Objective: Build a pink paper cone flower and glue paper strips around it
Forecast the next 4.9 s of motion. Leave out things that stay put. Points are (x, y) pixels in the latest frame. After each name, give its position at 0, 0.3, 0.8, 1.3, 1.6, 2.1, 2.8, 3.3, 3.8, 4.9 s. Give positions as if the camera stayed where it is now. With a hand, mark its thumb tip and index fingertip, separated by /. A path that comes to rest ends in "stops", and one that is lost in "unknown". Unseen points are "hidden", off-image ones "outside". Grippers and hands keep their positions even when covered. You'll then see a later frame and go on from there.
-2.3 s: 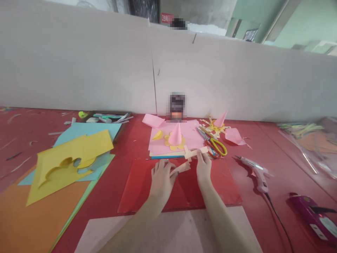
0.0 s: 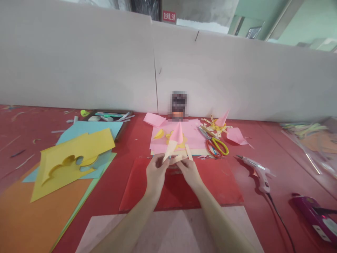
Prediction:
beige paper strip: (175, 156) (175, 156) (183, 158) (184, 159) (180, 157) stops
left hand: (168, 159)/(168, 157) (168, 158)/(167, 156) (185, 175)/(187, 175) (180, 167)/(179, 166) (172, 163)/(173, 162) (172, 161)/(173, 161) (171, 161)/(172, 162) (171, 164)/(173, 161) (171, 163)/(173, 164) (170, 162)/(175, 161)
right hand: (176, 161)/(170, 158) (173, 163)/(168, 158) (187, 153)/(183, 157) (184, 155)/(181, 155) (180, 158)/(174, 156) (179, 160)/(173, 162) (181, 160)/(181, 154) (180, 163)/(179, 158) (192, 154)/(191, 154) (191, 153)/(191, 152)

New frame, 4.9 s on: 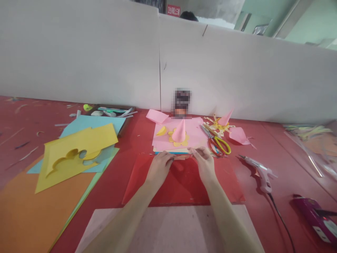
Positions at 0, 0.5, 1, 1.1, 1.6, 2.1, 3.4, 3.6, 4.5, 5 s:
left hand: (171, 159)/(176, 158) (171, 159)/(176, 159) (169, 161)/(176, 155) (170, 161)/(176, 155) (174, 162)/(177, 157) (171, 160)/(177, 158) (171, 162)/(179, 156) (171, 164)/(179, 154) (176, 169)/(176, 144) (173, 162)/(178, 149)
right hand: (193, 151)/(193, 150) (186, 155)/(186, 157) (181, 158)/(179, 158) (181, 158)/(178, 158) (180, 159)/(178, 159) (185, 155)/(184, 152) (183, 159)/(182, 157) (183, 159)/(181, 157) (180, 161)/(177, 158) (180, 162)/(175, 159)

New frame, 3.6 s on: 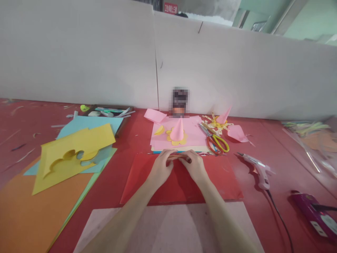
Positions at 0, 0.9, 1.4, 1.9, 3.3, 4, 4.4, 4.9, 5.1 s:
left hand: (169, 163)/(178, 153) (175, 168)/(174, 143) (171, 161)/(176, 148) (167, 159)/(170, 146) (170, 165)/(171, 147) (172, 166)/(173, 146) (170, 163)/(173, 150) (172, 157)/(176, 156) (172, 156)/(175, 154)
right hand: (181, 158)/(179, 156) (179, 160)/(176, 157) (178, 161)/(173, 158) (191, 150)/(189, 148) (181, 163)/(175, 153) (176, 162)/(173, 155) (179, 159)/(175, 158) (179, 157)/(177, 155) (180, 156)/(178, 155)

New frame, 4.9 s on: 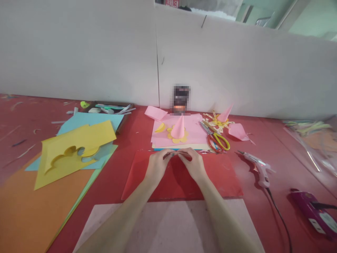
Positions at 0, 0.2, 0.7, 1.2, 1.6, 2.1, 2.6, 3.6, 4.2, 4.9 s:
beige paper strip: (176, 153) (177, 153) (177, 153) (182, 152) (183, 149) (180, 151) (181, 152) (183, 151) (187, 147) (179, 152)
left hand: (172, 154)/(176, 153) (172, 154)/(175, 152) (173, 154)/(176, 154) (172, 152)/(174, 153) (171, 150)/(172, 151) (175, 155)/(178, 156) (174, 153)/(175, 154) (173, 150)/(172, 150) (170, 149)/(170, 149) (173, 153)/(174, 154)
right hand: (180, 155)/(178, 152) (181, 154)/(179, 153) (179, 154)/(178, 154) (195, 145)/(194, 149) (208, 144)/(203, 146) (181, 153)/(180, 155) (191, 147)/(188, 148) (178, 155)/(176, 154) (215, 141)/(211, 143) (188, 151)/(185, 146)

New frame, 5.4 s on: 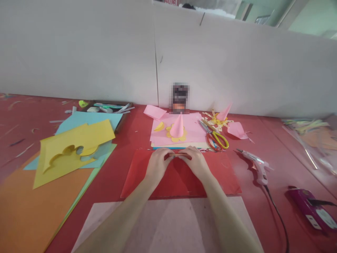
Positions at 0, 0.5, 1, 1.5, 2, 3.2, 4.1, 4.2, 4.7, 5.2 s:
left hand: (174, 156)/(175, 155) (174, 156)/(176, 154) (178, 162)/(180, 150) (173, 158)/(166, 146) (174, 159)/(169, 147) (171, 153)/(173, 154) (175, 152)/(173, 156) (177, 153)/(175, 157) (180, 157)/(180, 163) (181, 160)/(182, 163)
right hand: (180, 155)/(178, 155) (180, 155)/(177, 156) (180, 155)/(177, 156) (179, 155)/(177, 156) (180, 155)/(177, 156) (184, 152)/(182, 153) (185, 152)/(184, 152) stops

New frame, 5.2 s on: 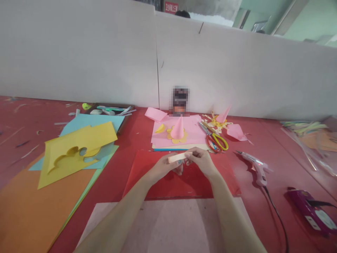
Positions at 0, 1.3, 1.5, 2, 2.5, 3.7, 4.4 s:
beige paper strip: (179, 157) (178, 158) (177, 158) (178, 157) (181, 156) (174, 134) (172, 121)
scissors with yellow and red handles: (213, 138) (213, 138) (213, 138) (213, 138) (212, 137) (200, 154) (187, 156)
left hand: (182, 161)/(183, 164) (182, 160)/(182, 166) (182, 158)/(182, 165) (181, 157)/(181, 166) (179, 157)/(179, 163) (178, 136)/(177, 141) (177, 123)/(180, 130)
right hand: (186, 155)/(186, 155) (184, 156)/(183, 157) (184, 156)/(183, 157) (184, 157)/(183, 156) (213, 145)/(212, 141) (192, 150)/(190, 156) (179, 158)/(178, 162)

